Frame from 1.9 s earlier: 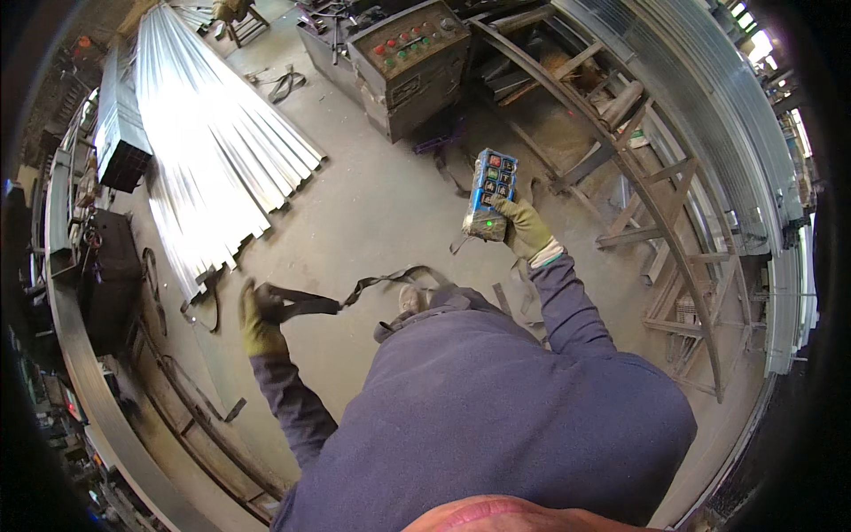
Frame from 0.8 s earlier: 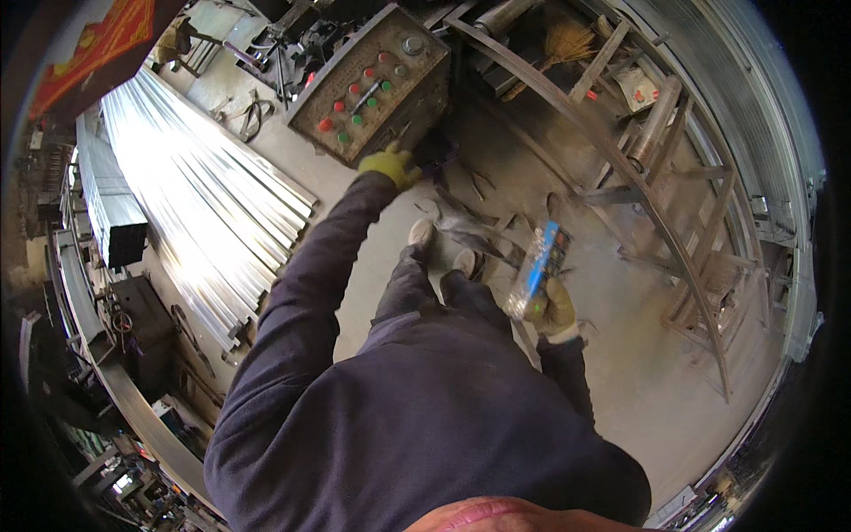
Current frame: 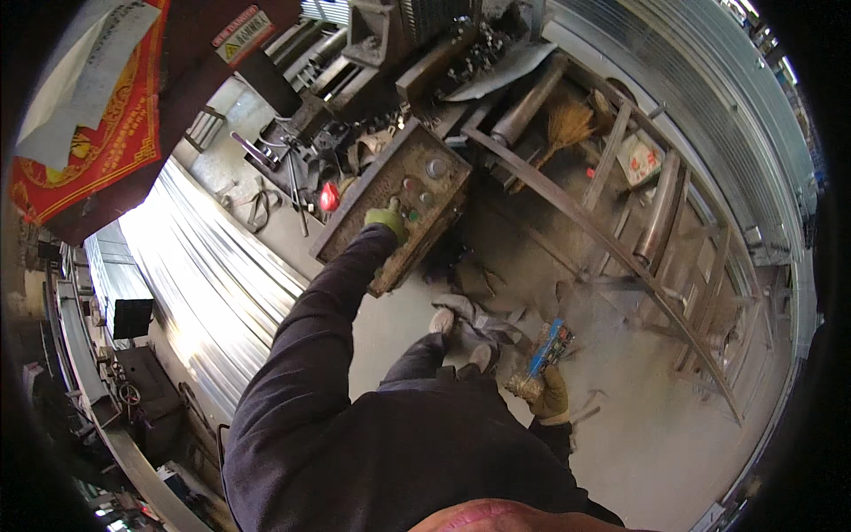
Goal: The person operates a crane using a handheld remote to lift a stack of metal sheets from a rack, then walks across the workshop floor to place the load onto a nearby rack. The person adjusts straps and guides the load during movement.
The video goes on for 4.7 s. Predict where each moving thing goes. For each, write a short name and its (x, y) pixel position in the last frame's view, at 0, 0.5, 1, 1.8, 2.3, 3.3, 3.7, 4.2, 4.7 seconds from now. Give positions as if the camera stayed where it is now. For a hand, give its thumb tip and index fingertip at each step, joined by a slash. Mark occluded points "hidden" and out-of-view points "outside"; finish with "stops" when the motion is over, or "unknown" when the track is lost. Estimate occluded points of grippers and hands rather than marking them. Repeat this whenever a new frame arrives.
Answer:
blue crane remote control: (543, 356) (543, 357) (546, 344) (558, 349) (588, 343) (588, 329) (584, 360) (559, 345) (355, 435)
dark lifting strap: (481, 322) (481, 322) (481, 322) (481, 322) (481, 322) (481, 322) (481, 322) (481, 322) (392, 303)
thin grey metal sheet: (503, 73) (503, 73) (503, 73) (503, 73) (503, 73) (562, 63) (649, 160) (624, 267) hidden
left hand: (405, 230)/(393, 199) (411, 231)/(389, 199) (418, 231)/(396, 201) (407, 230)/(398, 211) (444, 155)/(427, 134) (495, 42)/(486, 43) (636, 146)/(627, 139) (444, 333)/(441, 311) (416, 394)/(417, 340)
right hand: (551, 369)/(535, 346) (550, 367)/(538, 345) (555, 357)/(539, 342) (567, 359)/(550, 332) (593, 353)/(577, 336) (596, 337)/(580, 318) (594, 369)/(579, 349) (571, 353)/(557, 334) (379, 466)/(335, 404)

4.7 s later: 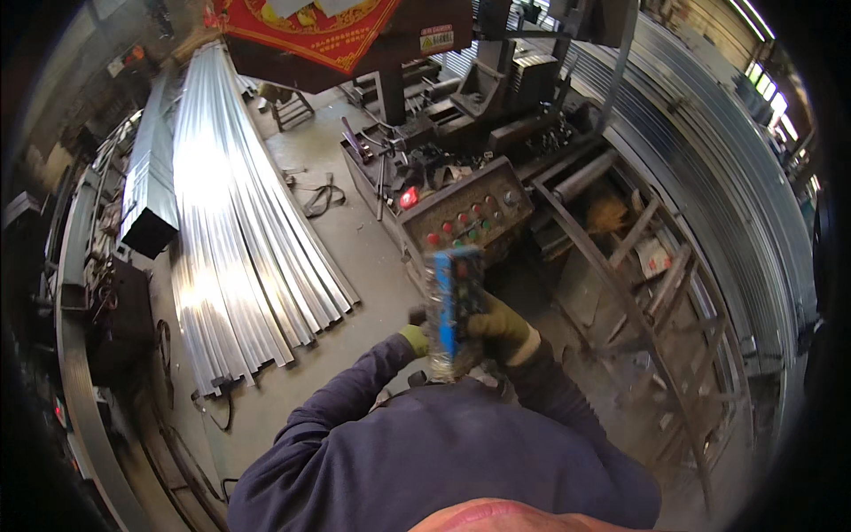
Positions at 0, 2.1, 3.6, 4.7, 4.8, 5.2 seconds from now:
blue crane remote control: (453, 309) (240, 213) (319, 75) (349, 48) (356, 45) (384, 34)
dark lifting strap: (418, 319) (92, 258) (205, 63) (386, 14) (400, 13) (434, 3)
left hand: (460, 354)/(471, 309) (42, 185)/(36, 182) (200, 13)/(198, 5) outside outside outside
right hand: (478, 329)/(434, 288) (236, 211)/(240, 216) (320, 72)/(322, 77) (346, 45)/(353, 49) (353, 43)/(360, 46) (381, 30)/(390, 34)

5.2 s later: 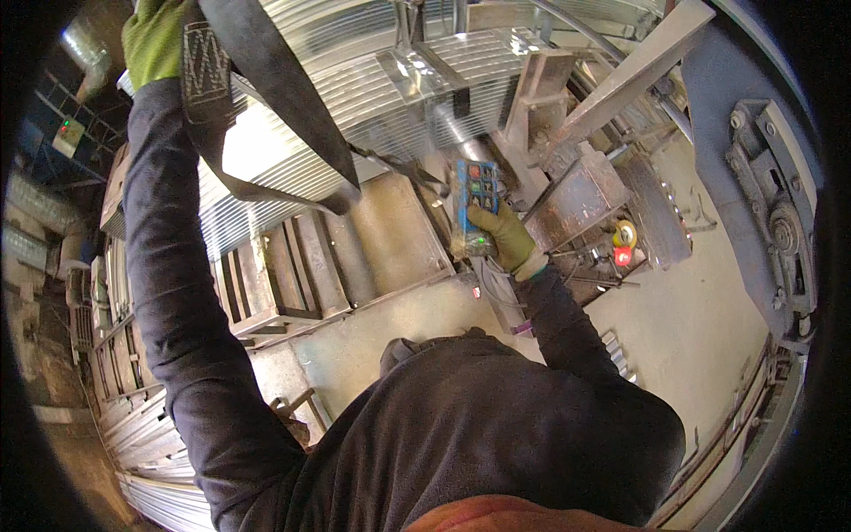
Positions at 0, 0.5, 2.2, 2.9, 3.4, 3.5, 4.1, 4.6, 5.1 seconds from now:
blue crane remote control: (475, 206) (433, 143) (365, 93) (285, 121) (288, 133) (284, 132) (278, 156) (300, 159) (366, 113)
dark lifting strap: (279, 100) (240, 89) (232, 159) (292, 185) (310, 186) (307, 185) (305, 213) (320, 213) (302, 198)
yellow crane hook block: (140, 17) outside (105, 172) stops
left hand: outside (153, 13)/(153, 1) (185, 124)/(186, 106) (279, 152)/(283, 137) (295, 163)/(291, 153) (290, 158)/(288, 150) (287, 180)/(295, 172) (288, 181)/(306, 175) (266, 159)/(271, 147)
right hand: (472, 207)/(466, 194) (416, 146)/(428, 125) (375, 67)/(362, 71) (286, 110)/(286, 115) (290, 132)/(289, 134) (287, 130)/(287, 132) (281, 155)/(285, 154) (299, 158)/(301, 158) (357, 87)/(368, 88)

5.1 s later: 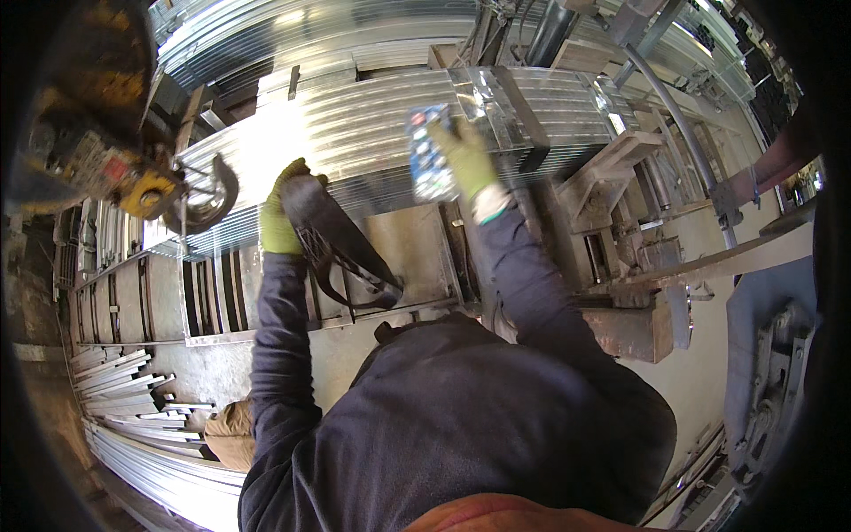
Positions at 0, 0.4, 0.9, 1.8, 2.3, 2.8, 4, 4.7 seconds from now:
blue crane remote control: (431, 153) (533, 100) (540, 107) stops
dark lifting strap: (332, 239) (357, 159) (470, 131) (310, 122) (386, 146) (364, 129) (382, 183) (383, 192)
yellow crane hook block: (133, 184) (277, 82) (442, 20) (419, 60) stops
left hand: (294, 182)/(301, 165) (338, 124)/(334, 111) (448, 101)/(450, 80) (352, 170)/(361, 169) (385, 250)/(388, 233) (397, 246)/(397, 242) (379, 242)/(385, 242) (351, 279)/(356, 277)
right hand: (430, 123)/(438, 118) (517, 90)/(540, 88) (468, 138)/(475, 118) (306, 13)/outside (356, 87)/(356, 67) (336, 96)/(340, 84) (359, 251)/(365, 249) (367, 238)/(358, 226)

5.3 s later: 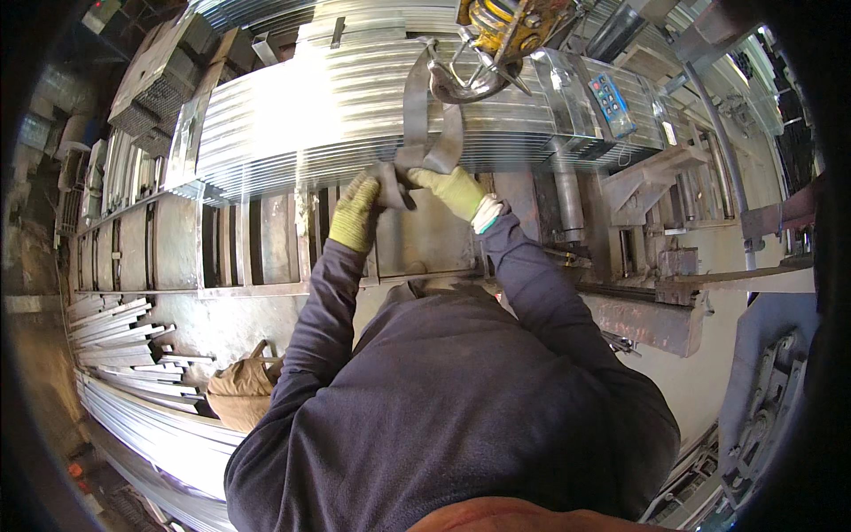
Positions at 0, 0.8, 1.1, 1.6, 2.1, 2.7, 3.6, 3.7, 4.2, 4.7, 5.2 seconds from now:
blue crane remote control: (610, 104) (610, 104) (610, 104) (610, 104) (604, 99) (603, 100) (619, 154) (610, 160) (571, 208) (551, 237) (500, 236)
dark lifting strap: (415, 153) (436, 150) (423, 127) (586, 136) (579, 159) (490, 149) (471, 134) (466, 138) (437, 75) stops
yellow crane hook block: (505, 27) (505, 27) (505, 27) (505, 27) (560, 61) (492, 58) outside stops
left hand: (371, 182)/(378, 169) (395, 197)/(390, 146) (337, 153)/(357, 136) (475, 110)/(506, 97) (506, 135)/(489, 118) (449, 99)/(450, 94) (409, 62)/(415, 57) (408, 61)/(411, 53) (377, 55)/(385, 53) (400, 85)/(400, 54) (434, 55)/(434, 39)
right hand: (413, 183)/(406, 170) (398, 200)/(396, 170) (438, 172)/(431, 159) (644, 130)/(642, 126) (603, 100)/(616, 89) (597, 109)/(616, 98) (634, 162)/(623, 146) (642, 170)/(615, 148) (612, 201)/(587, 182) (586, 223)/(561, 211) (523, 211)/(501, 206)

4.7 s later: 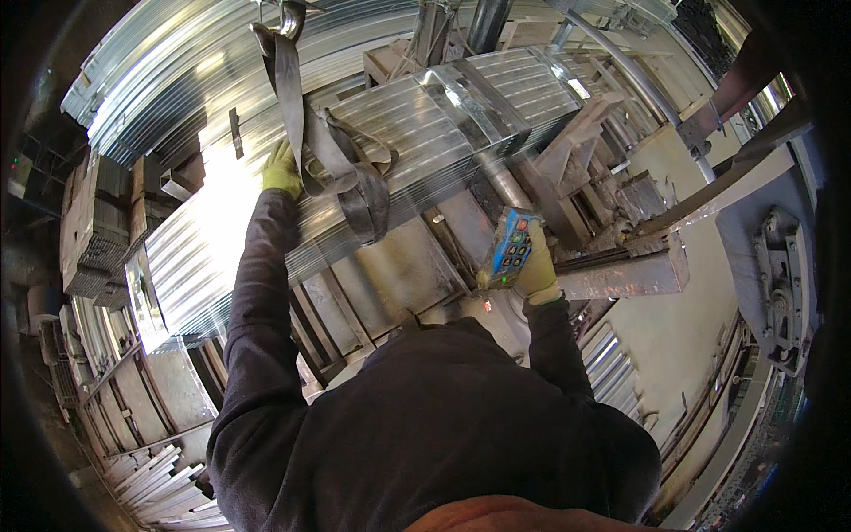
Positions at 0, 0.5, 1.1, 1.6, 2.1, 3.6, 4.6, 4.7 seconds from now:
blue crane remote control: (509, 249) (464, 273) (485, 289) (483, 289) (476, 288) (482, 291) (485, 302) (486, 302)
dark lifting strap: (332, 160) (332, 160) (331, 129) (343, 120) (356, 113) (327, 166) (352, 126) (350, 124)
left hand: (310, 165)/(298, 135) (330, 119)/(323, 102) (342, 108)/(344, 96) (369, 119)/(337, 105) (364, 128)/(341, 109) (348, 125)/(330, 121) (324, 98)/(314, 92) (325, 96)/(315, 90)
right hand: (536, 221)/(508, 220) (474, 241)/(452, 243) (498, 258)/(477, 261) (498, 260)/(476, 260) (494, 256)/(470, 261) (497, 262)/(475, 263) (505, 274)/(481, 282) (507, 275)/(483, 283)

